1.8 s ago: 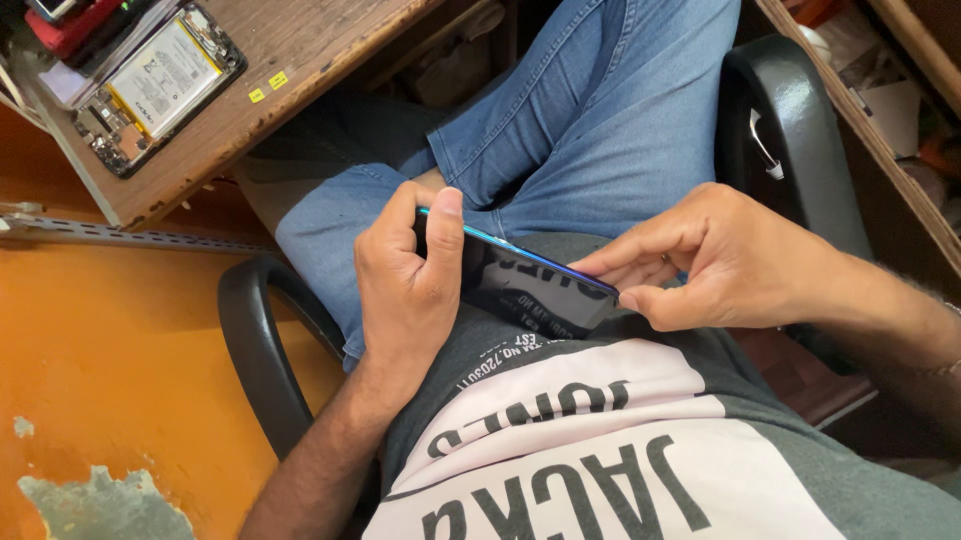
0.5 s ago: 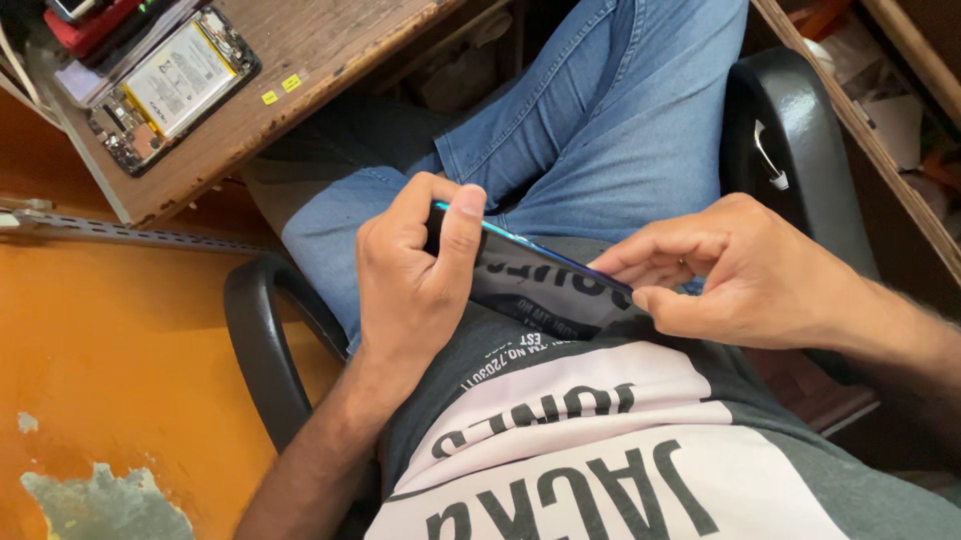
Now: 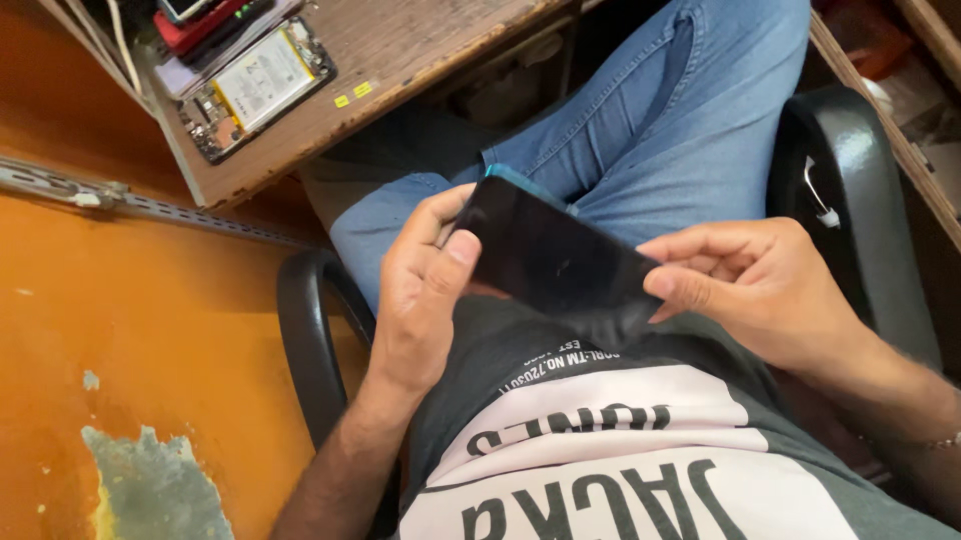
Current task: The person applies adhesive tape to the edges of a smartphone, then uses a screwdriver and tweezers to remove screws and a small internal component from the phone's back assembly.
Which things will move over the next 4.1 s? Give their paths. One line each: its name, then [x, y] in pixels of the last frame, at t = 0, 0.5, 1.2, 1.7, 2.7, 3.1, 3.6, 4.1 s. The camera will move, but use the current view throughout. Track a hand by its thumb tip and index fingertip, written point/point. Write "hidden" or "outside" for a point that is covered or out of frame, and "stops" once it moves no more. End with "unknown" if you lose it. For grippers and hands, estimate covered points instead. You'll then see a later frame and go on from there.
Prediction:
smartphone body with yellow-edged battery: [556, 258] [565, 249] [589, 223] [595, 231] [561, 247] [561, 285] [571, 247] [570, 237]
blue phone back cover: [553, 206] [537, 253] [581, 220] [582, 228] [537, 241] [534, 288] [540, 263] [535, 257]
left hand: [482, 241]/[490, 195] [535, 297]/[495, 185] [562, 343]/[491, 214] [557, 342]/[503, 222] [531, 236]/[536, 169] [510, 239]/[521, 189] [516, 236]/[529, 198] [519, 226]/[543, 190]
right hand: [657, 282]/[636, 256] [562, 332]/[572, 197] [569, 297]/[564, 195] [566, 323]/[568, 187] [546, 348]/[559, 208] [552, 358]/[553, 209] [544, 316]/[544, 168] [548, 315]/[542, 162]

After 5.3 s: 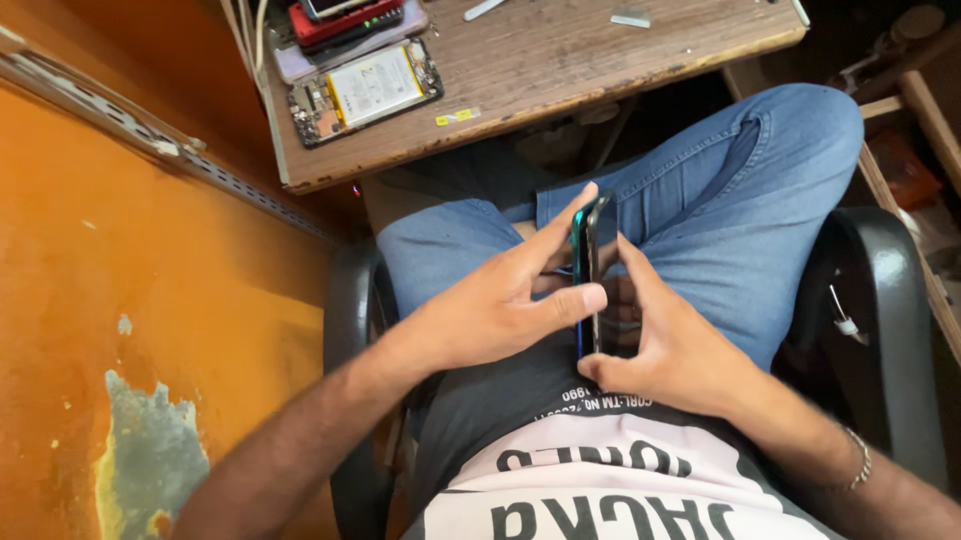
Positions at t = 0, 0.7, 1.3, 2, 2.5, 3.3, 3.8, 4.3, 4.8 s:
smartphone body with yellow-edged battery: [605, 285] [606, 286] [620, 280] [633, 268] [687, 253] [774, 220] [695, 257] [660, 209] [659, 212]
blue phone back cover: [580, 282] [581, 285] [563, 287] [550, 277] [535, 213] [585, 41] [615, 16] [545, 26] outside
left hand: [596, 287]/[594, 191] [594, 293]/[575, 191] [578, 284]/[563, 195] [554, 280]/[554, 232] [530, 217]/[533, 175] [556, 46]/outside [618, 195]/[690, 93] [551, 100]/[513, 5] [547, 45]/outside
right hand: [585, 369]/[603, 239] [602, 366]/[575, 233] [627, 356]/[587, 276] [659, 297]/[611, 269] [719, 278]/[644, 239] [821, 216]/[719, 195] [711, 261]/[647, 243] [672, 218]/[632, 208] [669, 212]/[638, 205]

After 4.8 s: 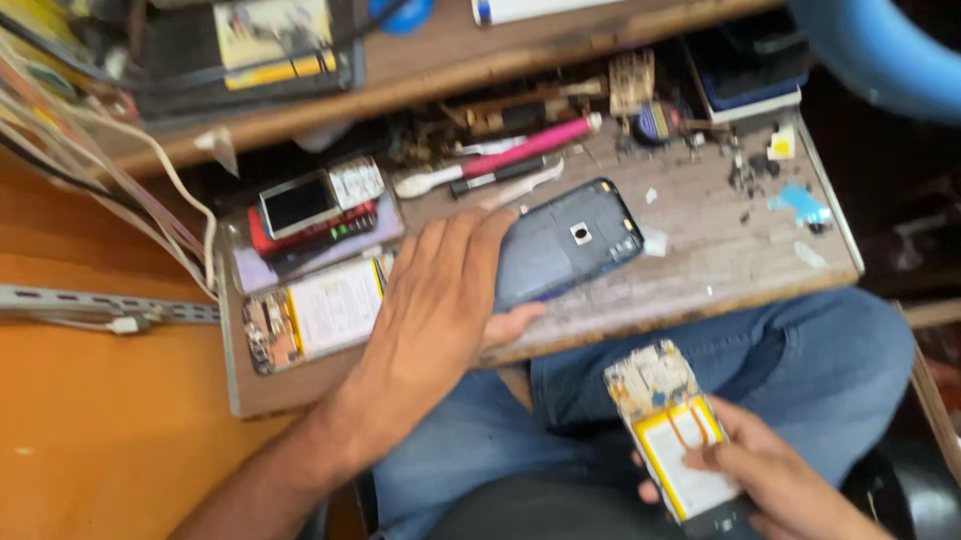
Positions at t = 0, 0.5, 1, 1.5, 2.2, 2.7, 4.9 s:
smartphone body with yellow-edged battery: [676, 440] [662, 433] [668, 443] [668, 436] [680, 411] hidden hidden
blue phone back cover: [553, 247] outside outside [627, 47] [611, 27] [329, 54] [310, 47]
left hand: [537, 312]/[508, 206] [577, 84]/outside [538, 66]/outside [561, 73]/outside [518, 92]/[507, 73] [285, 126]/[259, 100] outside
right hand: [687, 456]/[653, 409] [689, 458]/[659, 412] [700, 478]/[660, 429] [684, 460]/[638, 411] [671, 430]/[638, 388] unknown

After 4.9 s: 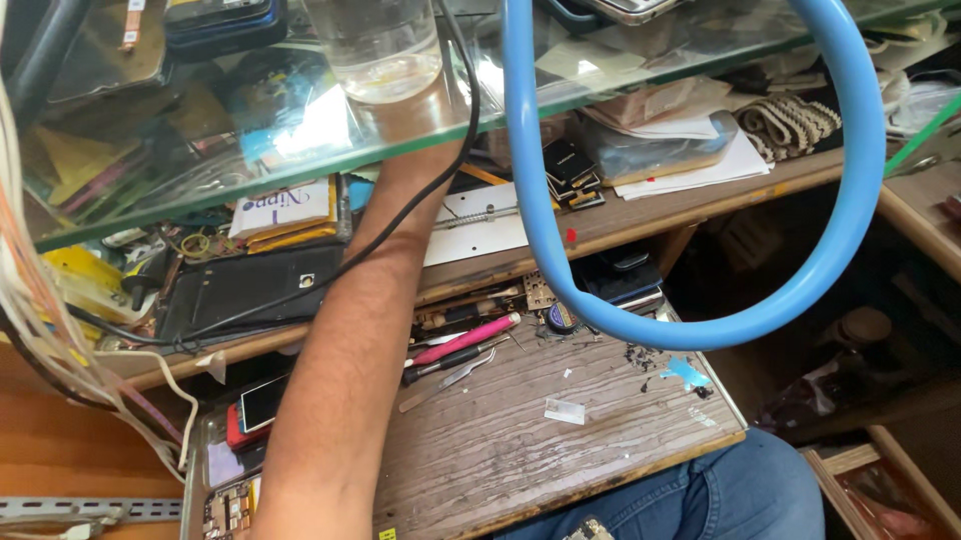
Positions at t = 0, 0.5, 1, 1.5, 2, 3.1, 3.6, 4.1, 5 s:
smartphone body with yellow-edged battery: hidden hidden outside outside outside [470, 447] [462, 447] [475, 449] [483, 438]
white LCD packaging pouch: hidden hidden hidden [535, 477] [505, 439] [499, 443] stops
black precision screwdriver: [447, 361] [447, 361] [447, 361] [447, 361] [447, 361] [447, 361] [442, 361] [428, 373] [611, 400]
left hand: [454, 76]/[452, 55] [441, 97]/[441, 61] [441, 252]/[445, 231] [470, 526]/[482, 492] [455, 509]/[476, 462] [471, 510]/[411, 415] [466, 501]/[423, 425] [465, 500]/[422, 426] [504, 484]/[474, 397]

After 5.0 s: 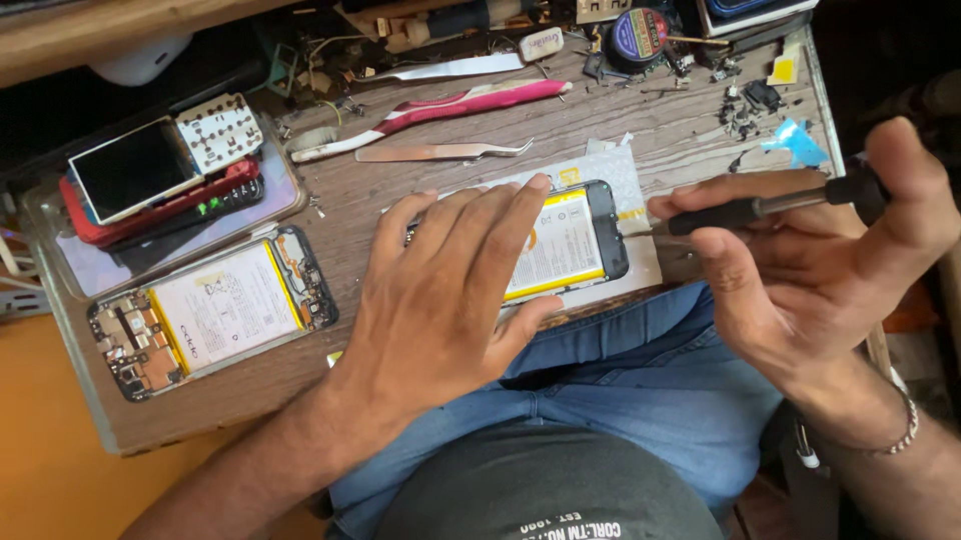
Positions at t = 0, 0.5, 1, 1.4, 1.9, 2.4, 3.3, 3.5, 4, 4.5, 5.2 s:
smartphone body with yellow-edged battery: [533, 247] [531, 244] [518, 250] [516, 250] [521, 245] [519, 239] [520, 241] [518, 243] [515, 243] stops
black precision screwdriver: [758, 208] [721, 221] [692, 217] [689, 209] [702, 196] [695, 200] [703, 217] [691, 199] [702, 215] [687, 219] [680, 266]
right hand: [697, 231]/[863, 153] [679, 239]/[762, 154] [684, 210]/[701, 157] [691, 209]/[703, 139] [705, 195]/[733, 98] [674, 208]/[734, 115] [685, 221]/[741, 129] [657, 223]/[738, 100] [677, 223]/[756, 100] [662, 235]/[718, 114] [674, 242]/[664, 238]

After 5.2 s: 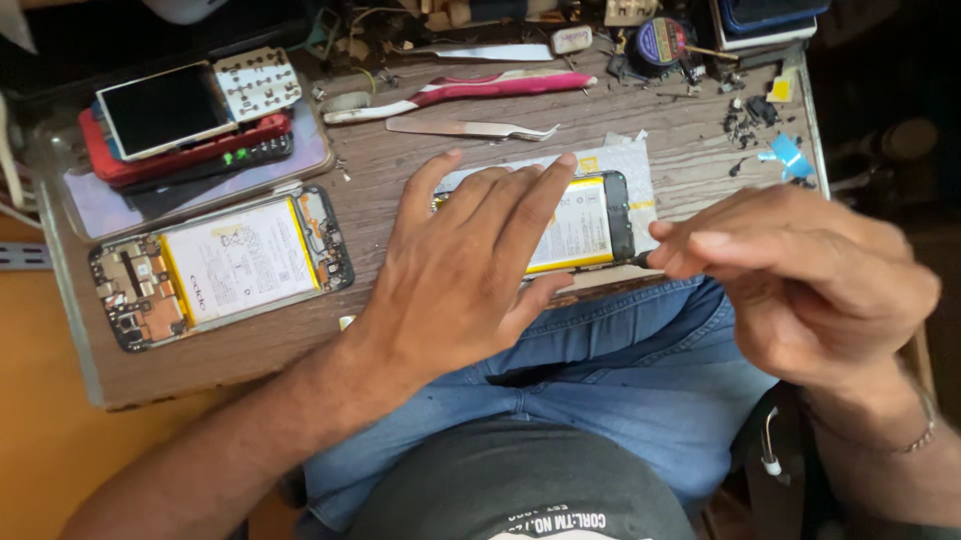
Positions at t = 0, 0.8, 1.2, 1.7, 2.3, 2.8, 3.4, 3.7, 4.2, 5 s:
smartphone body with yellow-edged battery: [541, 228] [536, 245] [533, 243] [530, 237] [534, 228] [531, 231] [528, 227] [527, 227] [521, 232] [519, 232]
black precision screwdriver: [706, 258] [747, 258] [736, 263] [728, 245] [728, 241] [742, 227] [757, 166] [756, 162] [703, 166] [713, 175]
left hand: [563, 286]/[561, 157] [545, 328]/[532, 141] [520, 316]/[502, 183] [518, 306]/[500, 184] [516, 298]/[506, 179] [515, 300]/[504, 182] stops
right hand: [704, 234]/[702, 225] [782, 250]/[785, 171] [745, 265]/[780, 191] [729, 269]/[760, 165] [713, 263]/[781, 154] [733, 234]/[827, 127] [749, 176]/[878, 90] [736, 171]/[843, 79] [707, 167]/[730, 98] [720, 165]/[753, 96]

